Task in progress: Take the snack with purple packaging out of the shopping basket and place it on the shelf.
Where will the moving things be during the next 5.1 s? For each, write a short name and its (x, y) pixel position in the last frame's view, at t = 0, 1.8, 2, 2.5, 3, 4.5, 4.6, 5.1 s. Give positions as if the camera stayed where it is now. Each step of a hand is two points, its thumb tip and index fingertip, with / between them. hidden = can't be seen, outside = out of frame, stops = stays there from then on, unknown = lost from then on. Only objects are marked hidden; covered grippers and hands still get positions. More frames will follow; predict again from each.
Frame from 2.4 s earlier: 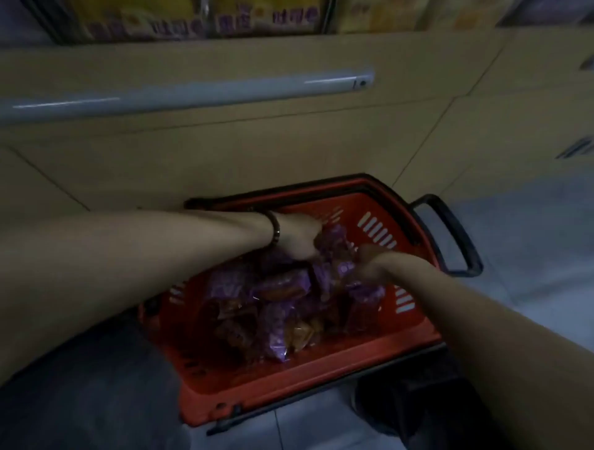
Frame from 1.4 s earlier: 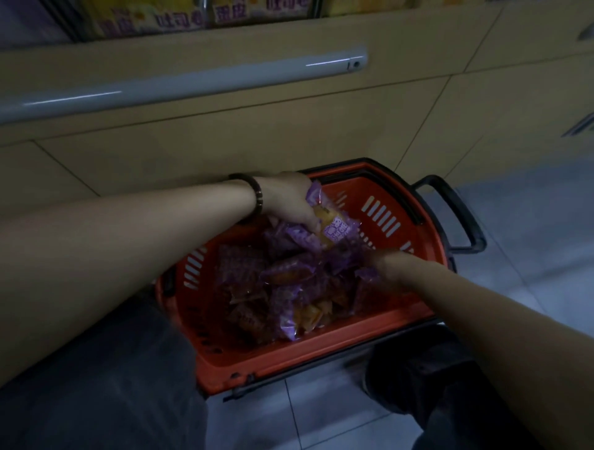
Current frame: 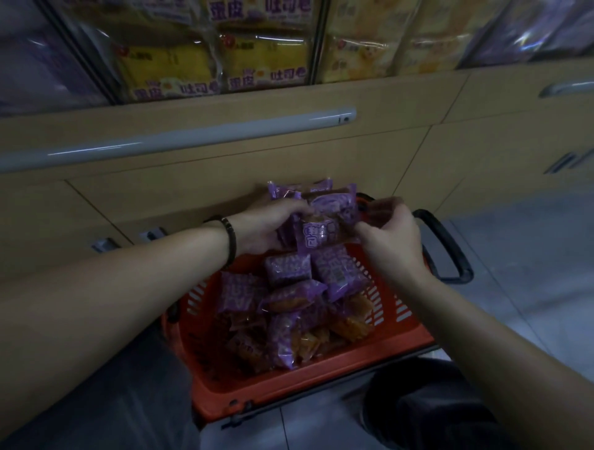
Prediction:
purple snack packet: (295, 202) hidden hidden outside outside outside outside outside
purple snack packet: (327, 221) hidden hidden outside outside hidden hidden outside

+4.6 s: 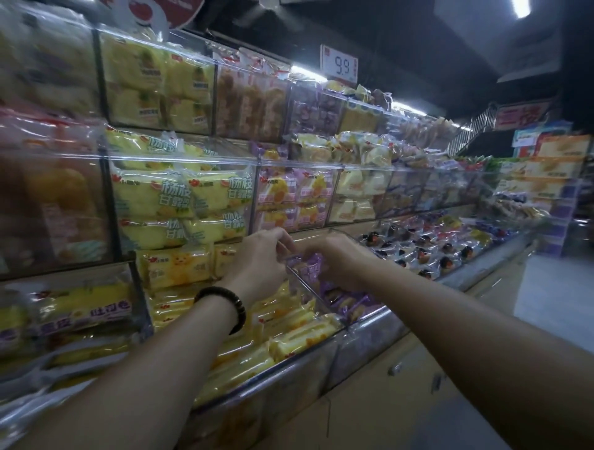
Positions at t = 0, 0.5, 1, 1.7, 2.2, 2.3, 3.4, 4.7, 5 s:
purple snack packet: hidden hidden outside outside outside outside outside (335, 236) (299, 236)
purple snack packet: hidden hidden outside outside outside outside outside (432, 257) (358, 264)
left hand: (278, 262)/(294, 252) (362, 390)/(355, 359) outside outside outside outside outside (320, 239)/(319, 217) (285, 237)/(279, 226)
right hand: (323, 274)/(302, 255) (344, 351)/(341, 336) outside outside outside outside outside (407, 266)/(412, 238) (357, 269)/(357, 245)

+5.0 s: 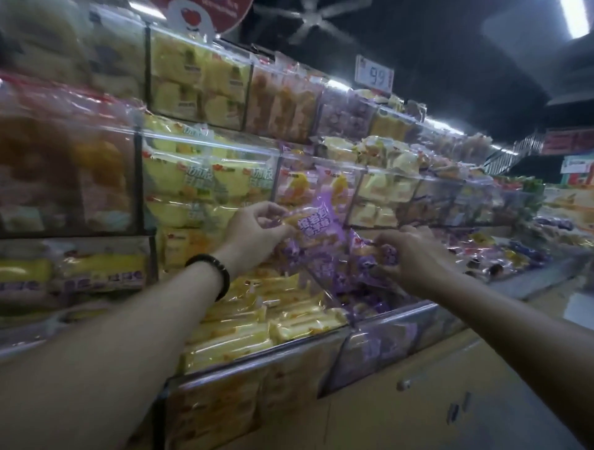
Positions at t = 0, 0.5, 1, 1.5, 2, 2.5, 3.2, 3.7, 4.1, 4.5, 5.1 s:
purple snack packet: (311, 227) (305, 234) (322, 237) (339, 251) (322, 268) (336, 281) stops
purple snack packet: (368, 260) (348, 279) (359, 286) stops
left hand: (298, 227)/(292, 216) (296, 221)/(292, 216) (310, 229)/(308, 212) (308, 246)/(305, 242) (292, 262)/(298, 251) (330, 255)/(343, 256) outside outside outside outside outside
right hand: (369, 269)/(372, 245) (359, 293)/(356, 268) (318, 243)/(318, 214) (351, 254)/(344, 235) (322, 284)/(316, 256) (368, 286)/(365, 292) outside outside outside outside outside

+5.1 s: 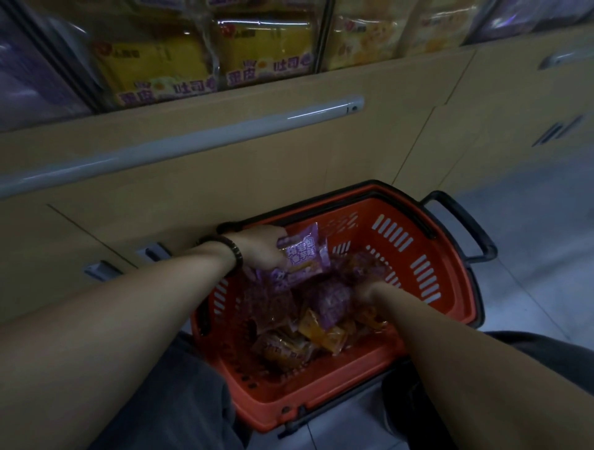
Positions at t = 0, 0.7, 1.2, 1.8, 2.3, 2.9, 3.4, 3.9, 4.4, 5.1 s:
purple snack packet: (295, 258) (282, 250) (268, 253) (338, 287) outside hidden outside outside outside outside
purple snack packet: (329, 299) (331, 270) (362, 253) (418, 241) hidden hidden outside outside outside outside
left hand: (289, 265)/(281, 252) (279, 257)/(270, 249) (273, 255)/(271, 245) (363, 269)/(364, 219) outside outside outside outside outside outside
right hand: (356, 304)/(357, 297) (336, 260)/(333, 259) (395, 219)/(389, 207) (451, 169)/(438, 189) unknown

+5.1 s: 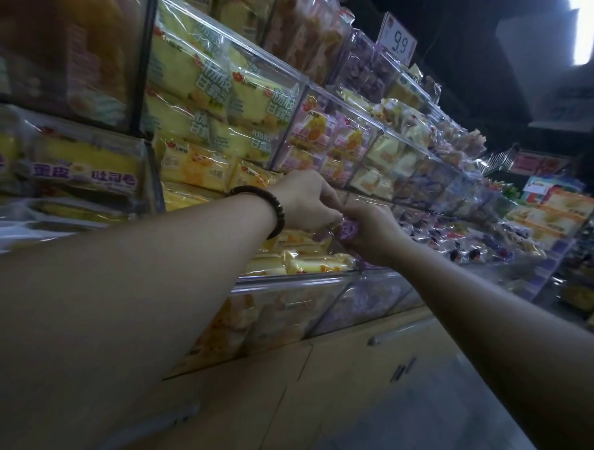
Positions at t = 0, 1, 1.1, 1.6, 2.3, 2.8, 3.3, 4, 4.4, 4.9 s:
left hand: (340, 213)/(341, 214) (383, 369)/(367, 331) outside/(316, 416) outside outside outside outside outside outside outside
right hand: (334, 238)/(326, 218) (369, 353)/(372, 340) (323, 420)/(327, 404) outside outside outside outside outside outside outside

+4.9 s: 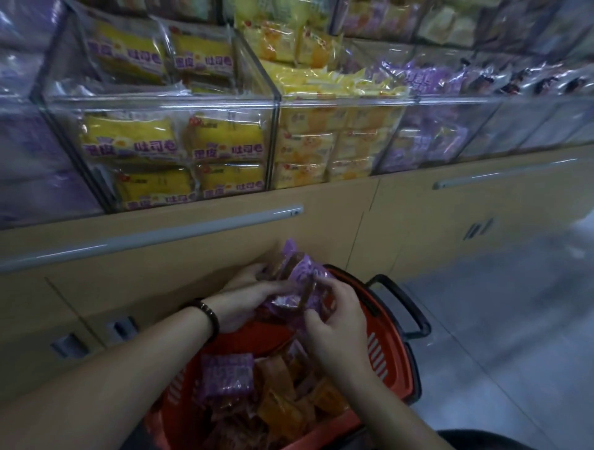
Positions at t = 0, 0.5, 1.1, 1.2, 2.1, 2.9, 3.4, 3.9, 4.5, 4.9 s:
purple snack packet: (280, 274) (293, 283) (387, 62) (411, 19) (418, 19) (444, 28) (427, 68) (435, 82) (444, 57) hidden
purple snack packet: (306, 289) (340, 280) (449, 78) (478, 49) (450, 86) (473, 70) (473, 70) (473, 70) (473, 70) hidden
left hand: (301, 288)/(296, 278) (308, 295)/(292, 267) (394, 82)/(374, 68) (406, 33)/(397, 4) (412, 21)/outside (430, 38)/outside (409, 69)/(414, 55) (418, 71)/(414, 80) (419, 148)/(416, 144) (284, 309)/(275, 308)
right hand: (310, 308)/(312, 278) (333, 298)/(347, 267) (480, 108)/(475, 73) (507, 72)/(501, 30) (463, 93)/(449, 82) (463, 28)/(469, 9) (433, 75)/(436, 61) (461, 82)/(462, 72) (421, 139)/(422, 141) (291, 299)/(295, 301)

